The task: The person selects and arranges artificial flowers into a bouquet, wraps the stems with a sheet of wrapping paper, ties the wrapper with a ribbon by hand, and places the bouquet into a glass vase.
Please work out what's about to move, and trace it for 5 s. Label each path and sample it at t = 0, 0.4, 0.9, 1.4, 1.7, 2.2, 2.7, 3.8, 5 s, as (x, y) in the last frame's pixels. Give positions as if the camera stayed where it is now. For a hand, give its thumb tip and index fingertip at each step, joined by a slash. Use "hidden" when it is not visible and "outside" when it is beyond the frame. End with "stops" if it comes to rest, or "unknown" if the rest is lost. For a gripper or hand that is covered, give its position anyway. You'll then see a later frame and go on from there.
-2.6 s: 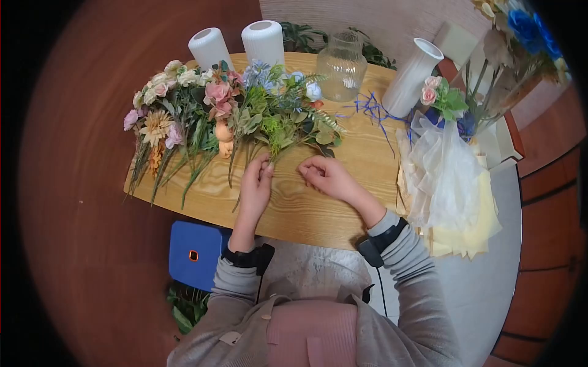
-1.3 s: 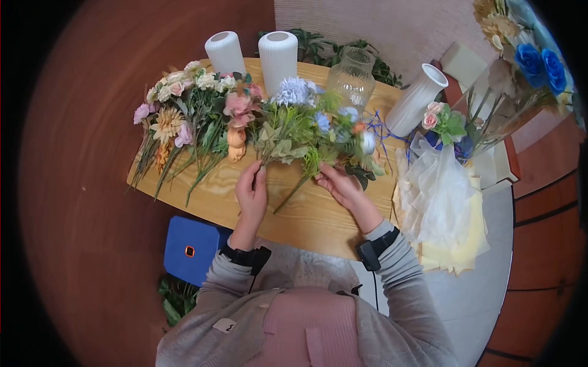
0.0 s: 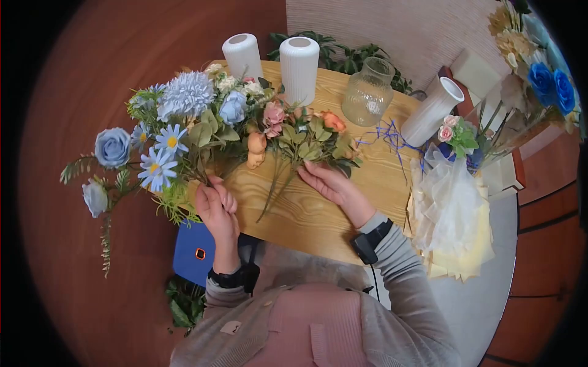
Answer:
blue artificial flower bunch: (161, 138) (282, 133) (391, 153) (379, 159) (378, 160) stops
cream artificial rose bunch: (230, 84) (230, 84) (230, 84) (230, 84) (230, 84) (230, 84) (212, 98) (211, 104) (191, 91)
left hand: (205, 185)/(216, 180) (282, 190)/(287, 184) (328, 200)/(327, 191) (233, 175)/(229, 166) (232, 176)/(228, 167) (220, 169)/(215, 164) (221, 166)/(214, 164) (221, 188)/(214, 165) (189, 133)/(196, 136)
right hand: (312, 157)/(307, 160) (319, 190)/(311, 182) (337, 167)/(337, 147) (339, 173)/(327, 165) stops

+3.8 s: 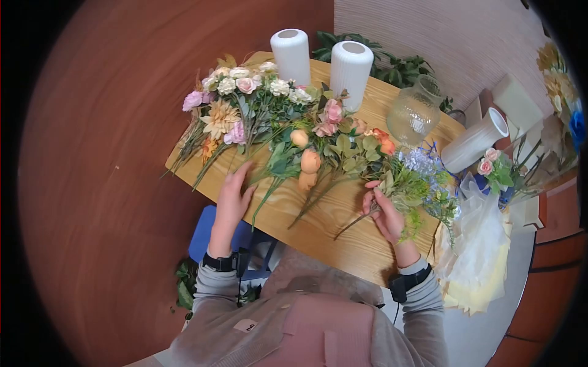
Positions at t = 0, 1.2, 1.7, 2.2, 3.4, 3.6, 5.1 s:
blue artificial flower bunch: (416, 182) (418, 182) (421, 184) (419, 208) hidden hidden hidden
cream artificial rose bunch: (255, 99) (235, 82) (211, 101) (340, 167) (377, 229) (379, 238) (409, 200)
left hand: (254, 188)/(251, 163) (228, 126)/(236, 130) (237, 152)/(231, 143) (329, 173)/(327, 163) (380, 229)/(376, 202) (368, 247)/(364, 219) (391, 247)/(396, 244)
right hand: (378, 191)/(368, 187) (379, 190)/(369, 185) (381, 191)/(373, 182) (381, 243)/(384, 228) unknown

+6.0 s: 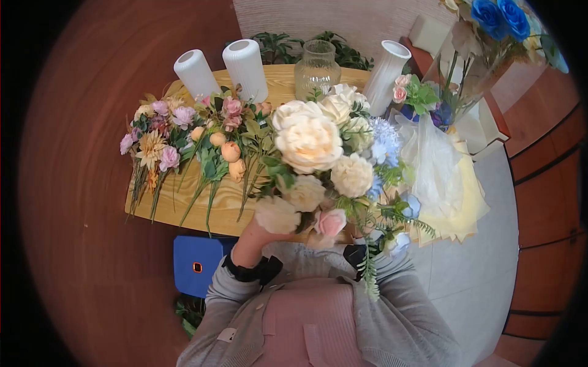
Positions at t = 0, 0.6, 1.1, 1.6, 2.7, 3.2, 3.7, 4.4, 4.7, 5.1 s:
blue artificial flower bunch: (386, 179) (376, 179) (363, 190) (380, 185) (396, 167) (398, 155) (405, 154) (409, 159) (411, 163) (420, 166)
cream artificial rose bunch: (317, 156) (315, 159) (303, 174) (311, 182) (340, 146) (340, 136) (348, 132) (353, 136) (353, 136) (370, 136)
orange artificial peony bunch: (217, 152) (217, 152) (217, 152) (217, 152) (217, 152) (211, 152) (183, 151) (100, 175) (95, 189) (233, 176)
left hand: (312, 213)/(316, 197) (312, 225)/(299, 183) (283, 201)/(275, 173) (292, 211)/(273, 157) (235, 188)/(234, 178) (188, 190)/(186, 182) (160, 190)/(174, 198) (135, 209)/(138, 192) (141, 207)/(139, 199) (204, 204)/(200, 194)
right hand: (337, 206)/(330, 196) (330, 202)/(322, 191) (326, 206)/(319, 194) (312, 196)/(307, 184) (284, 164)/(288, 170) (291, 159)/(294, 165) (297, 154)/(299, 162) (301, 157)/(303, 165) (302, 157)/(304, 166) (315, 153)/(314, 160)

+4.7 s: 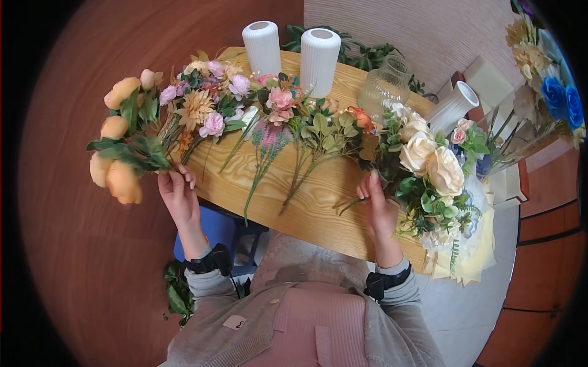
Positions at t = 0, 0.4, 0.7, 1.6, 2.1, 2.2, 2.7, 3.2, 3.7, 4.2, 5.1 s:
blue artificial flower bunch: (467, 211) (472, 216) (477, 213) (477, 215) (478, 216) (481, 218) (461, 217) (453, 217) (453, 214) (466, 204) (473, 194)
cream artificial rose bunch: (425, 170) (439, 174) (446, 173) (442, 176) (442, 175) (443, 175) (421, 195) (403, 207) (413, 205) (434, 201) (434, 193)
orange artificial peony bunch: (127, 138) (296, 170) (304, 163) (311, 166) stops
pink artificial rose bunch: (276, 101) (276, 101) (276, 101) (250, 94) (250, 99) (255, 98) (338, 175) (344, 184) (363, 183) (381, 182) (223, 72)
left hand: (175, 172)/(173, 161) (248, 187)/(247, 176) (254, 162)/(253, 153) (235, 128)/(234, 121) (239, 126)/(244, 119) (246, 126)/(251, 114) (336, 185)/(330, 161) (305, 238)/(302, 210) (342, 226)/(345, 199) (325, 232)/(325, 214) (205, 112)/(202, 99)
right hand: (373, 173)/(371, 181) (385, 173)/(381, 179) (394, 173)/(391, 177) (390, 175)/(389, 182) (391, 175)/(391, 181) (392, 176)/(390, 177) (382, 193)/(384, 191) (390, 217)/(391, 215) (426, 170)/(424, 171) (389, 152)/(388, 157) (400, 169)/(397, 175)

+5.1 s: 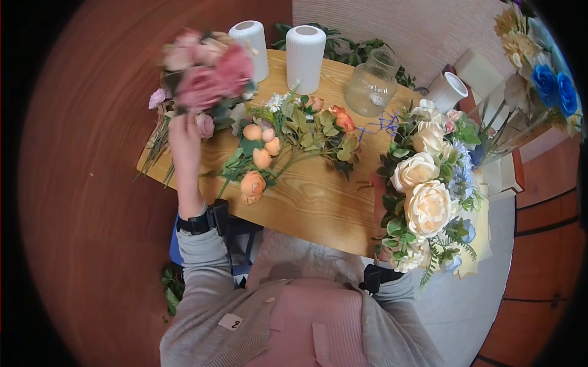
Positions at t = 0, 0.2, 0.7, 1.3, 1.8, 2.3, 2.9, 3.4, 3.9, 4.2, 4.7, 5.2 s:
blue artificial flower bunch: (462, 183) (461, 180) (462, 182) (459, 189) (437, 194) (407, 212) (419, 190) (430, 169) (437, 164) (432, 169) (441, 175) (437, 174)
cream artificial rose bunch: (421, 183) (418, 183) (417, 182) (411, 180) (380, 189) (343, 202) (356, 199) (373, 183) (389, 176) (378, 181) (392, 184) (391, 185)
orange artificial peony bunch: (253, 158) (253, 158) (253, 160) (232, 107) (312, 152) (278, 175) (292, 179) (303, 171) (318, 162) (304, 170) (326, 179) (319, 170)
pink artificial rose bunch: (207, 73) (231, 103) (241, 107) stops
left hand: (192, 113)/(189, 100) (211, 136)/(210, 121) (218, 175)/(220, 158) (244, 160)/(246, 145) (319, 178)/(312, 156) (298, 219)/(293, 199) (287, 188)/(298, 173) (285, 171)/(307, 167) (317, 183)/(292, 149) (317, 200)/(315, 172) (323, 225)/(316, 187) (309, 216)/(308, 192)
right hand: (385, 161)/(382, 167) (378, 157)/(377, 164) (374, 160)/(374, 165) (378, 161)/(378, 163) (410, 162)/(410, 162) (398, 168)/(399, 166) (375, 177)/(378, 172) (368, 177)/(373, 171) (360, 172)/(366, 164) (357, 172)/(363, 163) (357, 174)/(364, 163) (356, 184)/(363, 171)

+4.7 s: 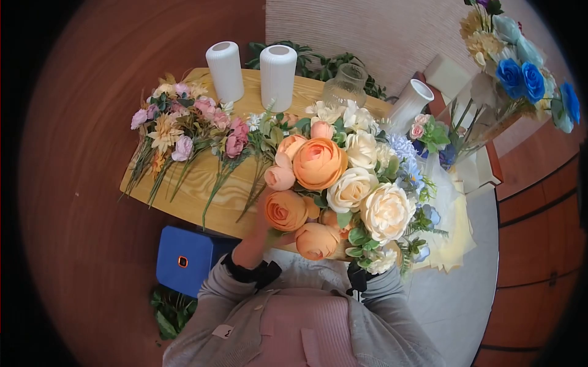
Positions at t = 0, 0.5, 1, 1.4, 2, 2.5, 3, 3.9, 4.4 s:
blue artificial flower bunch: (411, 174) (407, 174) (401, 177) (405, 192) (380, 195) (357, 168) (339, 104) (304, 129) (322, 155)
cream artificial rose bunch: (365, 188) (364, 189) (358, 196) (355, 206) (324, 210) (318, 209) (305, 150) (286, 171) (292, 206)
orange artificial peony bunch: (303, 188) (296, 181) (294, 184) (300, 201) (271, 218) (264, 215) (258, 189) (262, 214) (275, 246)
left hand: (303, 229)/(295, 196) (289, 223)/(287, 202) (281, 211)/(283, 195) (276, 196)/(281, 185) (242, 207)/(249, 197) (282, 208)/(280, 191) (306, 200)/(303, 177) (299, 209)/(298, 189) (295, 248)/(301, 220)
right hand: (332, 181)/(338, 171) (331, 191)/(337, 179) (331, 189)/(336, 176) (329, 194)/(334, 179) (323, 203)/(328, 186) (323, 207)/(328, 188) (313, 213)/(328, 187) (321, 229)/(318, 212) (342, 233)/(336, 214)

